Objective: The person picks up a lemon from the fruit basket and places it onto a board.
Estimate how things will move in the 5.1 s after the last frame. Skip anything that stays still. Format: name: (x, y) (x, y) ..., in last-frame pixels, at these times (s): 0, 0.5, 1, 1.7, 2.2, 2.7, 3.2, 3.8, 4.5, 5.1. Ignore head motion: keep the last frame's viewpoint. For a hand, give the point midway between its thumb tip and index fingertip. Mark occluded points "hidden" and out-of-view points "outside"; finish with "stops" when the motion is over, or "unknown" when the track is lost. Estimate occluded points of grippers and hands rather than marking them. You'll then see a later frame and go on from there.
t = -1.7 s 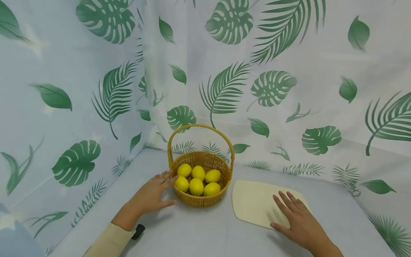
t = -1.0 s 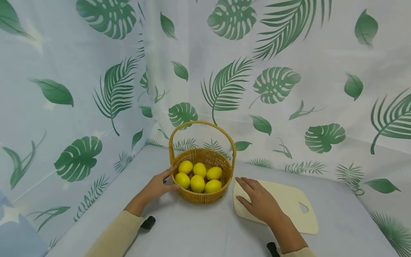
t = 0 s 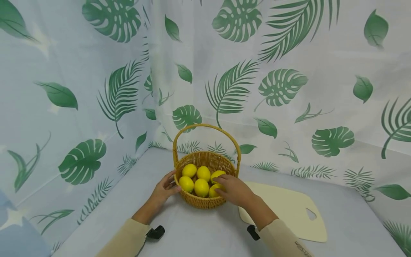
yellow lemon: (215, 191) (215, 191) (214, 190) (214, 190) (215, 188) (217, 185) (225, 185) (239, 188) (249, 190) (250, 187)
right hand: (221, 185) (219, 189) (217, 190) (218, 189) (217, 188) (219, 184) (227, 184) (240, 187) (250, 187) (253, 185)

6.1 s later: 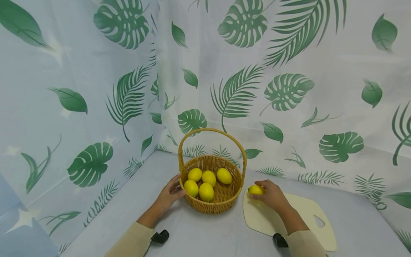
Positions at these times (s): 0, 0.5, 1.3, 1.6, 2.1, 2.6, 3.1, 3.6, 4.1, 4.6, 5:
right hand: (259, 188) (260, 189) (259, 190) (253, 191) (241, 190) (229, 186) (224, 183) (221, 179) (222, 174) stops

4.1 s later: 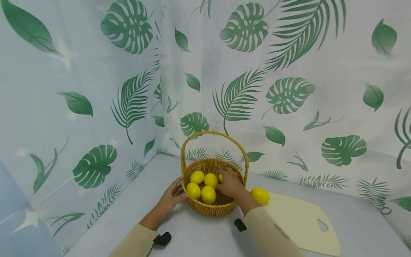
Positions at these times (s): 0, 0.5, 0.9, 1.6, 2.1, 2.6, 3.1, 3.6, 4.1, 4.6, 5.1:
yellow lemon: (223, 177) (222, 179) (222, 182) (223, 186) (220, 184) (219, 186) (221, 188) (223, 191) (235, 193) (251, 197) (268, 202)
right hand: (224, 176) (226, 176) (227, 176) (228, 182) (227, 179) (226, 181) (230, 186) (232, 189) (243, 191) (257, 196) (275, 202)

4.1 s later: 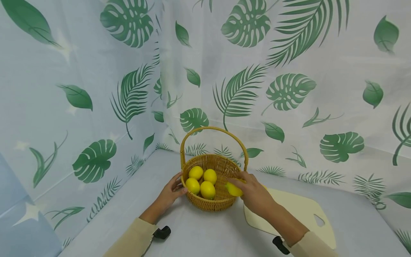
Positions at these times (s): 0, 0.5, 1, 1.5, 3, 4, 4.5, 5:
yellow lemon: (234, 188) (250, 192) (267, 198) (277, 200) (282, 198) stops
right hand: (242, 187) (256, 192) (273, 198) (283, 199) (288, 196) (273, 192) (249, 187) (229, 184)

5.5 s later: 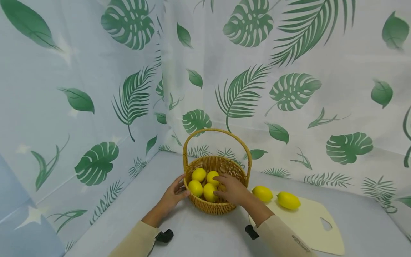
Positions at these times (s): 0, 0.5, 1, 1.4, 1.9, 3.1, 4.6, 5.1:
yellow lemon: (210, 192) (210, 191) (210, 190) (211, 190) (215, 189) (231, 189) (271, 203) (286, 209)
right hand: (220, 185) (215, 188) (217, 189) (216, 190) (223, 188) (237, 189) (276, 204) (291, 210)

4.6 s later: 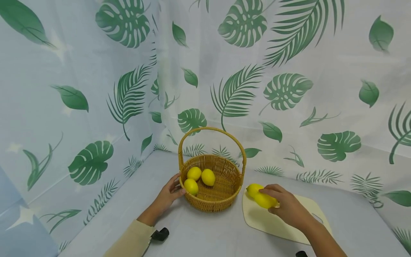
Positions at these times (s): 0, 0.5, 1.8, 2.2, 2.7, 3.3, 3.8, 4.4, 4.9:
yellow lemon: (265, 200) (279, 206) (305, 212) (309, 212) (311, 208) (310, 204) stops
right hand: (270, 200) (284, 206) (308, 213) (314, 212) (316, 208) (315, 204) stops

